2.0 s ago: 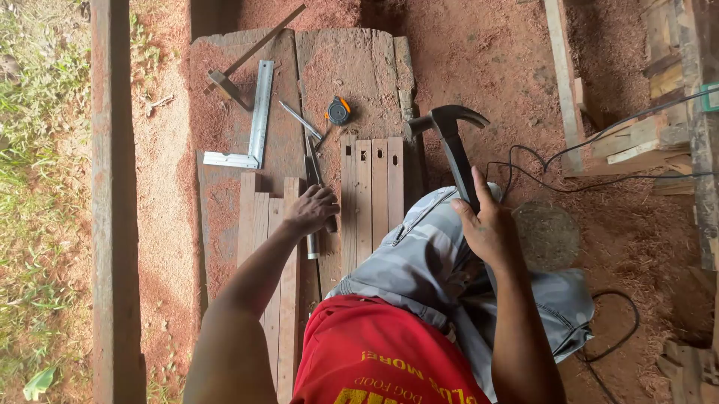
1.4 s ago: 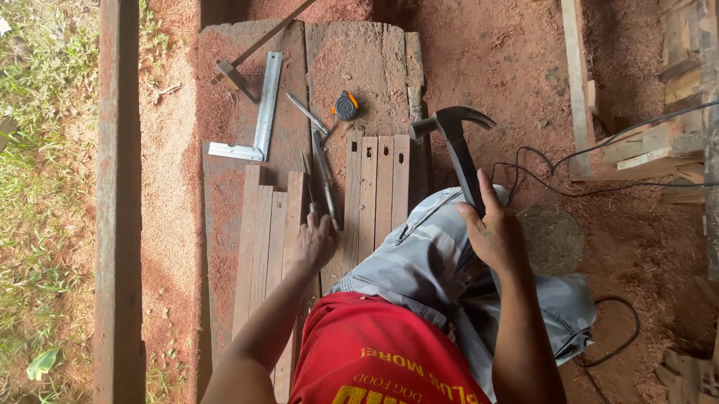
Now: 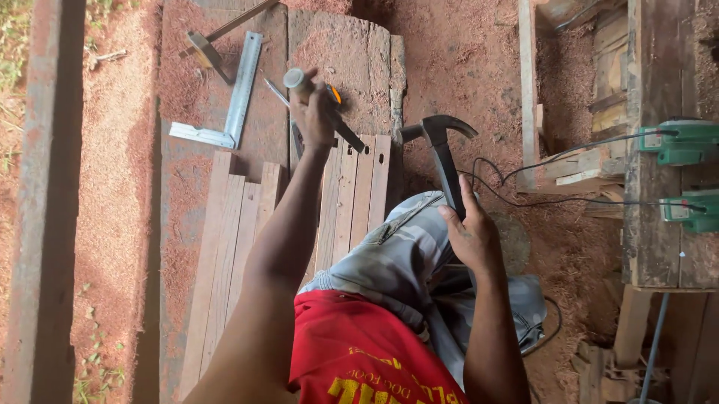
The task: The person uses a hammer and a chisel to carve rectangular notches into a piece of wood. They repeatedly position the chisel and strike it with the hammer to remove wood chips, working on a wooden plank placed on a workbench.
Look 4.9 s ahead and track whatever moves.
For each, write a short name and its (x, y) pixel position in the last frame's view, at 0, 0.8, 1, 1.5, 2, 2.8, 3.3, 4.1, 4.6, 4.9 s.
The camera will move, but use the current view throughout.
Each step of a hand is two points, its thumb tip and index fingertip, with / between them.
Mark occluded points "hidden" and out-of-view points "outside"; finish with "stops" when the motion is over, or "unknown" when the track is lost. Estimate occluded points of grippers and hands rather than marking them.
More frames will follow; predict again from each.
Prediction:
wide chisel with metal-ringed handle: (326, 110) (351, 106) (357, 118) (339, 130) (339, 131) (343, 133) (348, 128) (347, 131) (342, 150) (347, 135)
left hand: (319, 85)/(311, 72) (375, 82)/(363, 86) (388, 106)/(378, 113) (362, 118)/(354, 130) (364, 122)/(356, 131) (366, 126)/(358, 132) (372, 118)/(362, 129) (371, 126)/(361, 133) (369, 146)/(357, 148) (370, 126)/(361, 134)

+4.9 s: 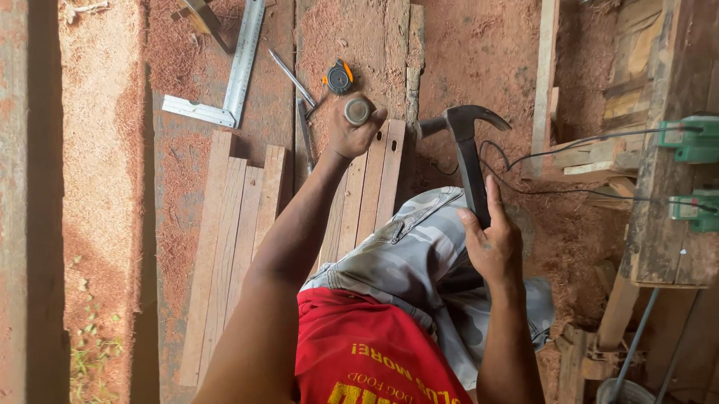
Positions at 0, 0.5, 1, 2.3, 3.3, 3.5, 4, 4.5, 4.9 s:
black claw hammer: (473, 173) (414, 152) (502, 151) (475, 186) (478, 180) (474, 184) (415, 166) (428, 173) (494, 164)
wide chisel with metal-ringed handle: (357, 119) (361, 123) (371, 114) (296, 97) (341, 124) (346, 121) (353, 125) (359, 128) (362, 124)
left hand: (382, 109)/(371, 116) (391, 108)/(388, 94) (399, 112)/(381, 115) (288, 53)/(293, 75) (366, 110)/(353, 122) (374, 108)/(358, 121) (378, 117)/(365, 118) (384, 120)/(375, 110) (388, 120)/(368, 128)
right hand: (461, 209)/(491, 173) (420, 194)/(439, 150) (460, 207)/(511, 169) (464, 213)/(491, 183) (466, 211)/(492, 182) (462, 214)/(489, 184) (415, 207)/(436, 162) (419, 216)/(449, 176) (471, 219)/(521, 171)

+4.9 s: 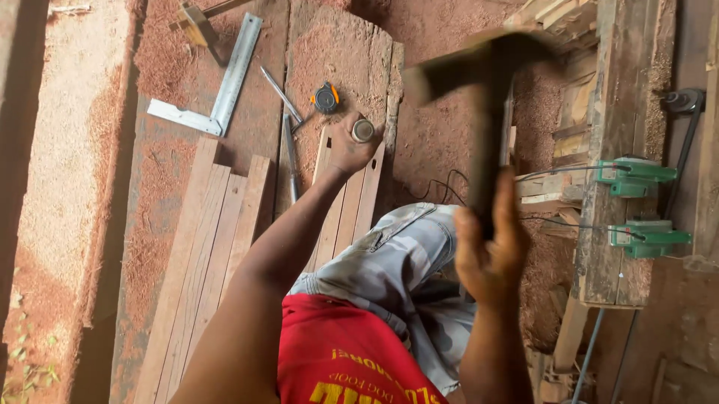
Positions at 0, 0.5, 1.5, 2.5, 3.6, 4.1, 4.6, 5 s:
black claw hammer: (485, 163) (416, 193) (455, 194) (455, 190) (451, 187) (461, 190) (420, 184) (413, 180)
wide chisel with metal-ringed handle: (359, 134) (366, 137) (396, 108) (400, 134) (388, 115) (394, 128) (385, 132) (384, 132)
left hand: (384, 131)/(364, 137) (378, 137)/(369, 132) (391, 104)/(382, 90) (400, 143)/(398, 138) (399, 121)/(396, 117) (402, 135)/(401, 128) (386, 141)/(387, 130) (385, 137)/(372, 136)
right hand: (465, 210)/(508, 170) (417, 230)/(438, 197) (444, 215)/(466, 190) (445, 214)/(467, 189) (442, 213)/(464, 186) (448, 215)/(473, 189) (421, 209)/(439, 177) (421, 202)/(443, 171)

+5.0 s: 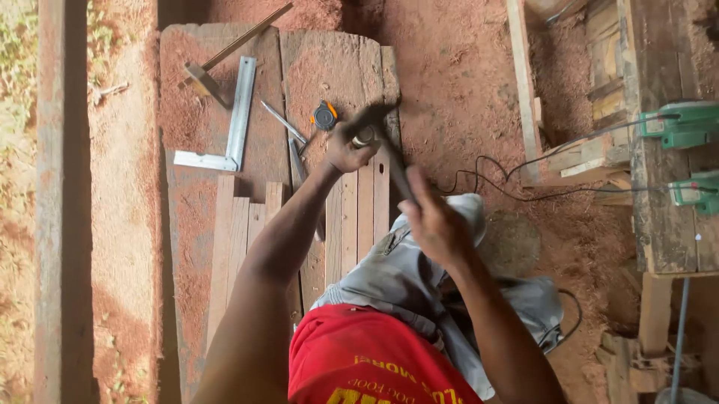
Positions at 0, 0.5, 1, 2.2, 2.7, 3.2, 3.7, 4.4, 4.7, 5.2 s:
black claw hammer: (402, 180) (453, 179) (450, 177) (447, 179) (447, 179) (446, 176) stops
wide chisel with metal-ringed handle: (359, 140) (357, 143) (341, 151) (276, 215) stops
narrow chisel with dark wooden handle: (302, 177) (302, 177) (302, 177) (298, 186) (298, 164) (324, 129) (327, 130) (343, 128) (340, 133) (354, 130)
left hand: (376, 142)/(364, 144) (373, 135)/(361, 143) (356, 138)/(344, 137) (308, 214)/(314, 209) (308, 166)/(304, 149) (341, 105)/(332, 117) (345, 109)/(335, 122) (371, 113)/(353, 116) (367, 115)/(356, 117) (382, 121)/(360, 136)
right hand: (415, 200)/(430, 164) (447, 201)/(466, 175) (445, 202)/(462, 175) (440, 204)/(460, 171) stops

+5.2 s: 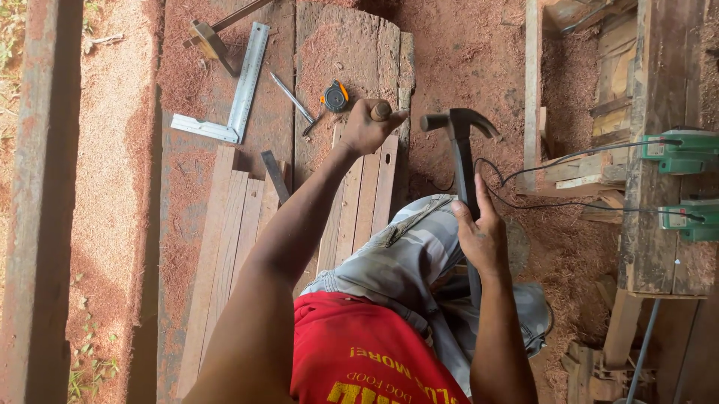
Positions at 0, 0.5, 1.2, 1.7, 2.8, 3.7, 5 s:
black claw hammer: (465, 177) (465, 151) (410, 192) (483, 183) (472, 179) (475, 179) (458, 191)
narrow chisel with dark wooden handle: (374, 121) (376, 124) (369, 117) (357, 203) (343, 115) (358, 132) (359, 95)
left hand: (404, 115)/(379, 128) (404, 118)/(383, 130) (395, 117)/(379, 115) (372, 223)/(368, 222) (355, 91)/(349, 87) (380, 113)/(367, 121) (383, 47)/(371, 52)
right hand: (454, 203)/(480, 173) (453, 191)/(472, 158) (409, 219)/(421, 186) (472, 207)/(495, 179) (457, 200)/(484, 176) (463, 212)/(487, 185) (451, 218)/(475, 197)

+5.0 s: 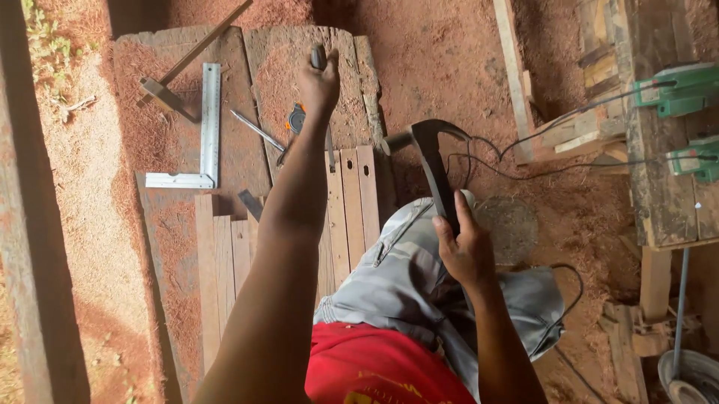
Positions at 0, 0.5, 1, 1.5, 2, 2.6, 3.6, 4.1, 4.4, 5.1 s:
narrow chisel with dark wooden handle: (324, 103) (316, 77) (317, 118) (317, 125) (330, 143) (327, 106) (337, 137) (341, 138) (348, 135) (347, 135)
left hand: (334, 48)/(324, 56) (319, 63)/(320, 63) (336, 90)/(324, 83) (330, 104)/(319, 96) (346, 127)/(336, 127) (329, 88)/(328, 91) (359, 116)/(347, 127) (369, 129)/(355, 136) (373, 127)/(358, 134) (372, 121)/(357, 129)

